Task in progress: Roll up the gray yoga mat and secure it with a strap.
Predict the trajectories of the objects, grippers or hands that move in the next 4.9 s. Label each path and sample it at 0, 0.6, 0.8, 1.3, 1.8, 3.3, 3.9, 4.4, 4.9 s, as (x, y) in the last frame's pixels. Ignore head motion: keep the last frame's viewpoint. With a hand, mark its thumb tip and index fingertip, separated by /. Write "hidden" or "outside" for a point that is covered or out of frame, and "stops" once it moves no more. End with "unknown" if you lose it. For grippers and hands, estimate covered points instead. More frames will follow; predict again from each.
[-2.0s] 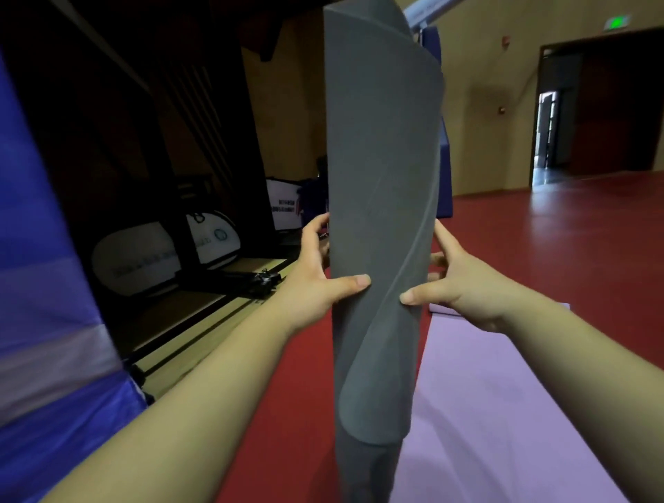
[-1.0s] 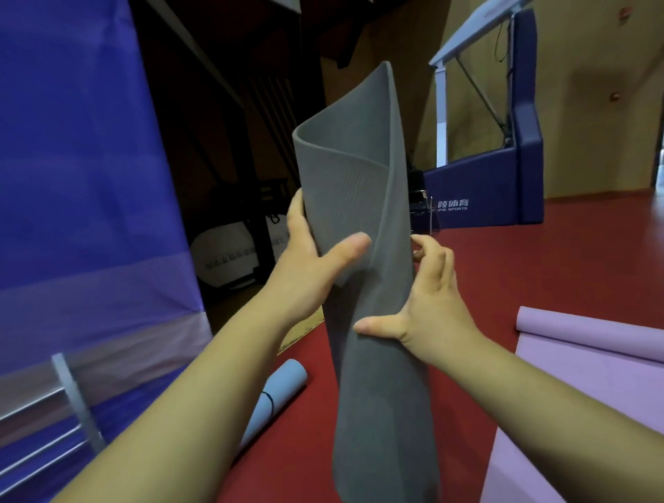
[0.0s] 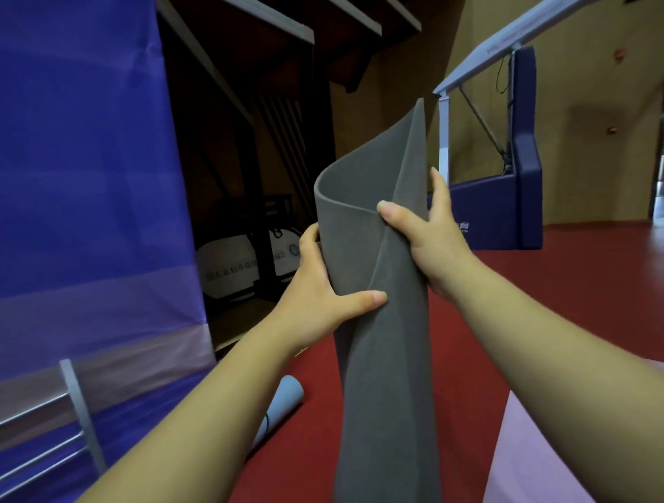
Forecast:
gray yoga mat: (384, 327) (390, 381) (399, 383) (408, 398) (412, 429) (405, 480) (406, 497) outside (399, 493)
left hand: (381, 294)/(324, 213) (390, 358)/(328, 245) (394, 359)/(356, 253) (402, 388)/(364, 274) (405, 426)/(372, 303) (363, 376)/(379, 366) (381, 403)/(394, 393) (398, 438)/(398, 419) (404, 408)/(384, 403)
right hand: (376, 207)/(425, 163) (384, 305)/(437, 238) (408, 239)/(444, 198) (412, 251)/(436, 210) (412, 302)/(439, 253) (426, 396)/(427, 380) (429, 409)/(427, 387) (434, 416)/(430, 385) (421, 430)/(427, 377)

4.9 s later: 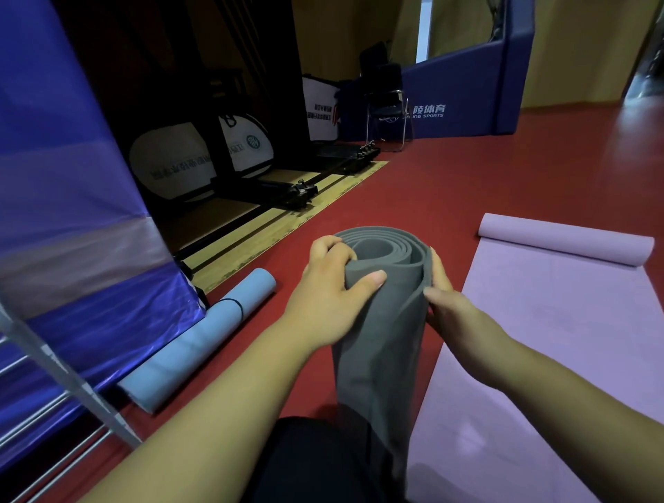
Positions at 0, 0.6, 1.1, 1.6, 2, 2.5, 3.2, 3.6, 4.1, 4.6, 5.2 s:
gray yoga mat: (378, 358) (366, 353) (351, 326) (349, 328) (349, 323) (364, 308) (318, 386) (314, 391) (326, 389) (446, 351) (486, 363)
black elastic strap loop: hidden hidden hidden hidden hidden hidden (239, 483) (241, 491) (253, 397) (370, 248) (419, 232)
left hand: (384, 275)/(361, 274) (350, 280)/(351, 280) (336, 248)/(323, 247) (343, 259)/(336, 261) (343, 263)/(340, 262) (328, 241)/(337, 244) (228, 441)/(216, 442) outside (246, 404)/(248, 410) (360, 244)/(365, 252) (433, 232)/(429, 251)
right hand: (404, 296)/(409, 244) (378, 309)/(379, 241) (367, 281)/(398, 234) (390, 278)/(371, 238) (377, 300)/(357, 259) (352, 267)/(376, 244) (259, 422)/(261, 390) (256, 445)/(260, 414) (273, 393)/(274, 363) (393, 316)/(406, 286) (441, 322)/(455, 235)

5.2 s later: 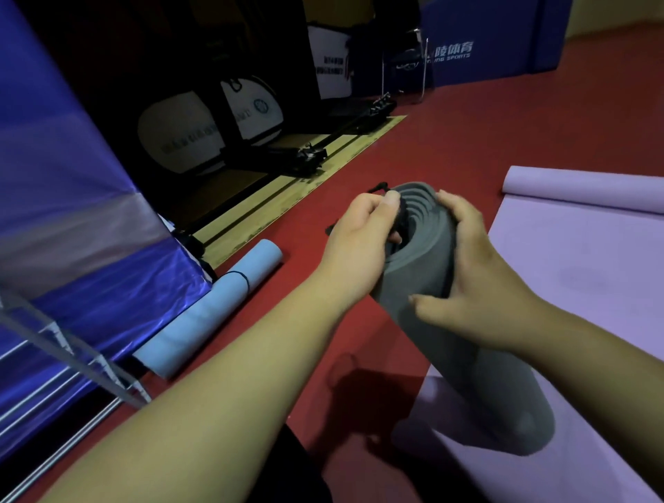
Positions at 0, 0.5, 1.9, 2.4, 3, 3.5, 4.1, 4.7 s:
gray yoga mat: (462, 347) (454, 331) (445, 320) (440, 315) (441, 313) (437, 312) (445, 322) (463, 332)
black elastic strap loop: (378, 191) (393, 215) (434, 199) (417, 198) (426, 206) (429, 231) (444, 256) (464, 288)
left hand: (399, 190)/(402, 215) (427, 249)/(412, 194) (412, 240)/(420, 198) (415, 221)/(407, 181) (405, 210)/(398, 179) (411, 231)/(413, 194) (421, 261)/(422, 226) (429, 283)/(430, 248)
right hand: (410, 300)/(431, 192) (406, 306)/(441, 187) (484, 155)/(489, 184) (457, 189)/(477, 161) (434, 225)/(459, 170) (444, 217)/(459, 176) (494, 190)/(476, 130) (506, 151)/(469, 130)

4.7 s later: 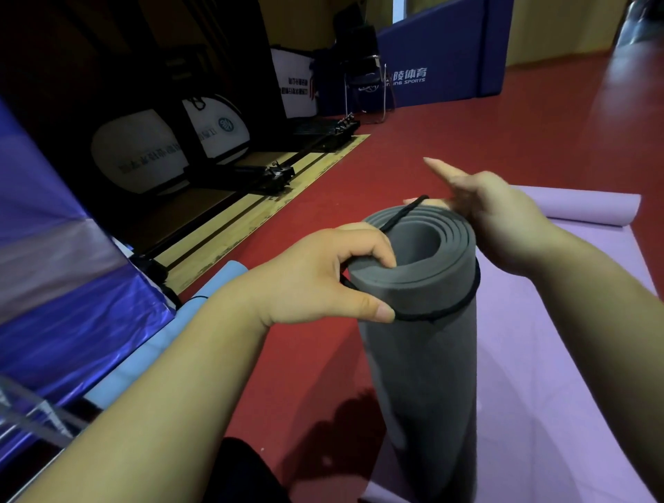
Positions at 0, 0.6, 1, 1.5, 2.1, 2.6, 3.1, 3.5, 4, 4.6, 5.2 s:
gray yoga mat: (423, 358) (424, 360) (421, 363) (424, 361) (407, 348) (396, 342) (388, 337) (388, 332) (405, 310) (377, 304) (283, 317)
black elastic strap loop: (422, 314) (424, 315) (418, 325) (417, 317) (402, 295) (388, 293) (382, 320) (394, 348) (286, 315) stops
left hand: (390, 311)/(389, 275) (369, 231)/(383, 213) (368, 224)/(378, 208) (362, 225)/(357, 189) (386, 268)/(331, 213) (375, 302)/(313, 225) (375, 353)/(342, 279) (389, 387)/(357, 313) (403, 351)/(361, 283) (373, 321)/(344, 282) (363, 381)/(366, 351)
right hand: (453, 181)/(420, 160) (427, 191)/(408, 181) (437, 180)/(402, 192) (442, 167)/(416, 182) (433, 188)/(399, 223) (433, 236)/(426, 231) (400, 302)/(430, 266) (405, 363)/(437, 296) (403, 322)/(443, 279) (378, 293)/(397, 273) (396, 375)/(398, 347)

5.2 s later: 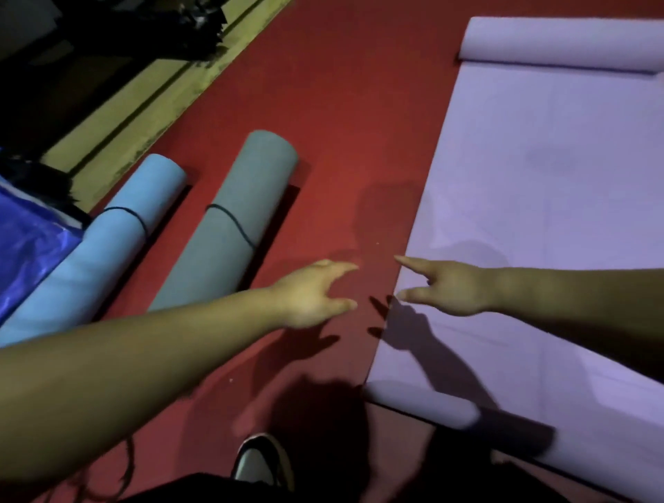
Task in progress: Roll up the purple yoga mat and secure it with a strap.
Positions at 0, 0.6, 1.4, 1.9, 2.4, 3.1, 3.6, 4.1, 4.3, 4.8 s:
purple yoga mat: (550, 197) (541, 262) (531, 288) (527, 293) (524, 295) (521, 290) (523, 290) (524, 288) stops
left hand: (352, 304)/(351, 263) (519, 441)/(516, 425) (498, 451)/(487, 422) (497, 449)/(483, 419) (489, 428)/(482, 398) (489, 429)/(483, 408) (484, 420)/(489, 392) (487, 419)/(483, 399) (496, 409)/(487, 389) (493, 407)/(490, 382)
right hand: (397, 292)/(395, 253) (595, 445)/(573, 419) (626, 473)/(612, 450) (622, 498)/(611, 460) (598, 470)/(584, 439) (581, 455)/(586, 431) (604, 482)/(590, 450) (605, 461)/(583, 433) (607, 469)/(594, 437) (607, 450)/(583, 418)

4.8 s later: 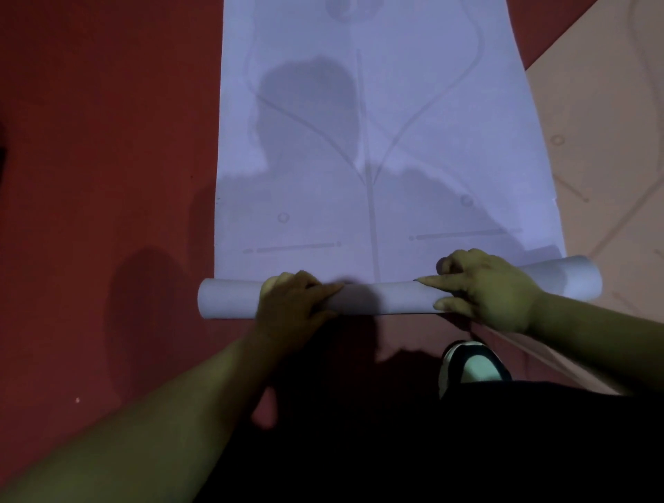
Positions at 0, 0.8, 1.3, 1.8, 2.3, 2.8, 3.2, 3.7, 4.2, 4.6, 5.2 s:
purple yoga mat: (373, 161) (377, 143) (376, 141) (376, 137) (375, 126) (368, 151) (368, 148) (366, 134) (365, 125) (366, 121) (364, 116)
left hand: (336, 308)/(337, 282) (333, 282)/(334, 261) (331, 283)/(331, 260) (334, 281)/(334, 259) (333, 261)/(338, 229) (312, 297)/(321, 270) (314, 295)/(320, 277) (319, 286)/(322, 259) (320, 283)/(328, 257) (319, 290)/(319, 248) (322, 284)/(311, 245)
right hand: (438, 302)/(423, 279) (438, 287)/(428, 261) (435, 280)/(426, 253) (439, 268)/(426, 240) (445, 261)/(440, 231) (422, 304)/(402, 275) (421, 299)/(405, 270) (431, 303)/(424, 267) (434, 300)/(434, 261) (433, 277)/(427, 245) (435, 259)/(433, 231)

